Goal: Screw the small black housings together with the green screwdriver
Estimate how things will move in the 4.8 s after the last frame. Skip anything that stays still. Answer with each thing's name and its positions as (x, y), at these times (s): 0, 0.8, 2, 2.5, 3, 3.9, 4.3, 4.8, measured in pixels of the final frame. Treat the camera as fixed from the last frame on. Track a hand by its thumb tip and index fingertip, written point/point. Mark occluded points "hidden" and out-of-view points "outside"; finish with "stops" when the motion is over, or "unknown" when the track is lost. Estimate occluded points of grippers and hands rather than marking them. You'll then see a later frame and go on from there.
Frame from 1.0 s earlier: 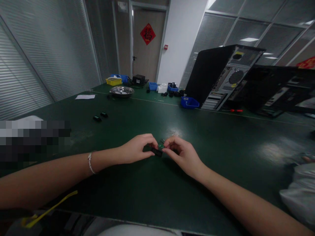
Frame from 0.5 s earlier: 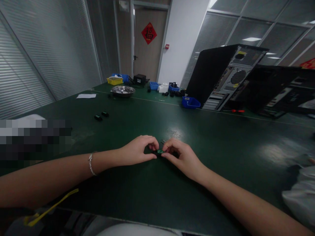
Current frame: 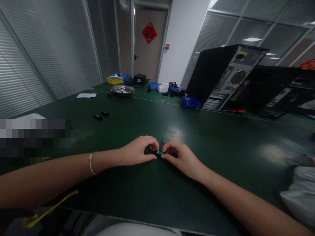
small black housing: (157, 154) (158, 153) (111, 109) (109, 110) stops
small black housing: (98, 117) (98, 117) (98, 117) (98, 117) (112, 123) (140, 135) (153, 145) (154, 146)
green screwdriver: (164, 142) (164, 142) (164, 142) (164, 142) (164, 142) (176, 144) (177, 140) (181, 143)
left hand: (156, 159)/(159, 153) (157, 159)/(159, 153) (112, 112)/(112, 108) (109, 110)/(109, 107) (104, 113)/(104, 109) (140, 138)/(141, 135) (154, 149)/(157, 146) (155, 150)/(158, 147)
right hand: (162, 157)/(162, 153) (162, 156)/(161, 153) (168, 158)/(160, 158) (167, 158)/(159, 159) (167, 159)/(160, 159) (174, 149)/(165, 141) (175, 144)/(171, 138) (172, 150)/(171, 136)

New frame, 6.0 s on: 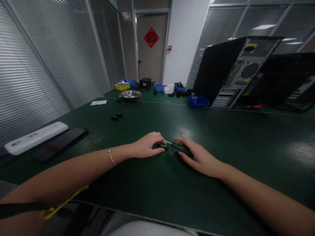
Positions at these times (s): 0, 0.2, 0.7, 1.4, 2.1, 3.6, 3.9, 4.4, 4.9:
green screwdriver: (179, 147) (181, 145) (183, 147) (182, 148) (181, 150) (185, 148) stops
right hand: (181, 154)/(173, 142) (184, 152)/(175, 142) (182, 151)/(176, 145) (181, 153)/(175, 146) (180, 153)/(171, 147) (183, 152)/(177, 147) stops

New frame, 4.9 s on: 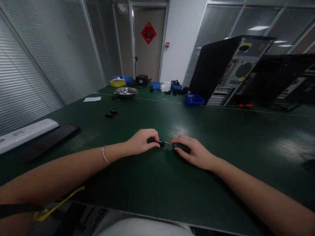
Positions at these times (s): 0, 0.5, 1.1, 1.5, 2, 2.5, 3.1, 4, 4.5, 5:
left hand: (160, 147)/(159, 145) (160, 145)/(158, 144) (162, 144)/(160, 143) (161, 145)/(160, 144) (161, 148)/(160, 146) (154, 145)/(165, 146) (160, 147)/(162, 141) (158, 145)/(157, 145) stops
right hand: (177, 150)/(170, 145) (176, 149)/(167, 142) (176, 148)/(166, 140) (178, 146)/(169, 137) (178, 147)/(168, 139) (179, 146)/(169, 138) (178, 148)/(170, 141) stops

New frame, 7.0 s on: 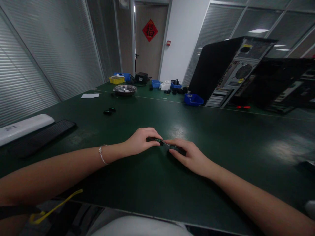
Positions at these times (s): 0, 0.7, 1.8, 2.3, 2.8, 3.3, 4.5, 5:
left hand: (160, 145)/(165, 141) (160, 142)/(162, 140) (156, 136)/(160, 134) (156, 144)/(163, 141) (158, 143)/(162, 141) (158, 145)/(162, 141) (160, 142)/(164, 139) (160, 143)/(164, 139)

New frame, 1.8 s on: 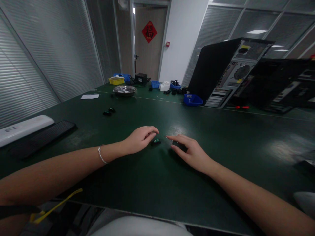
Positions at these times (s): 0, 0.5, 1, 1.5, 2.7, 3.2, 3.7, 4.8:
small black housing: (156, 142) (157, 142) (157, 142) (158, 142) (160, 141) (160, 141) (159, 142) (162, 152)
green screwdriver: (178, 144) (178, 145) (177, 148) (176, 148) (176, 148) (176, 149) (175, 148) (170, 140)
left hand: (155, 137)/(160, 135) (155, 144)/(162, 141) (157, 143)/(162, 141) (158, 146)/(162, 141) (159, 142)/(164, 139) (159, 143)/(163, 139) (158, 145)/(163, 139) (161, 156)/(166, 146)
right hand: (173, 146)/(166, 138) (173, 148)/(165, 140) (171, 150)/(163, 142) (171, 151)/(162, 143) (170, 149)/(162, 140) (170, 150)/(162, 142) (169, 150)/(162, 143) (167, 155)/(160, 150)

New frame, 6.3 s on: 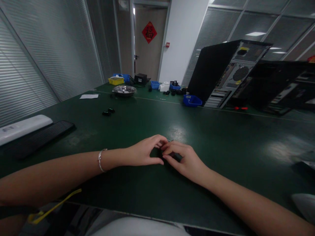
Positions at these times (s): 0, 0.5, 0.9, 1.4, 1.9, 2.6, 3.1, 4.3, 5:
left hand: (164, 166)/(171, 145) (164, 166)/(171, 145) (165, 166)/(172, 145) (164, 165)/(172, 144) (164, 165)/(172, 141) (164, 164)/(168, 140) (163, 164)/(168, 141) (162, 157)/(164, 160) (161, 148)/(164, 149)
right hand: (165, 157)/(163, 160) (165, 156)/(164, 150) (163, 157)/(164, 150) (164, 157)/(163, 150) (165, 157)/(163, 151) (166, 157)/(163, 150) (165, 157)/(161, 148) (166, 157)/(161, 144) (178, 139)/(174, 136)

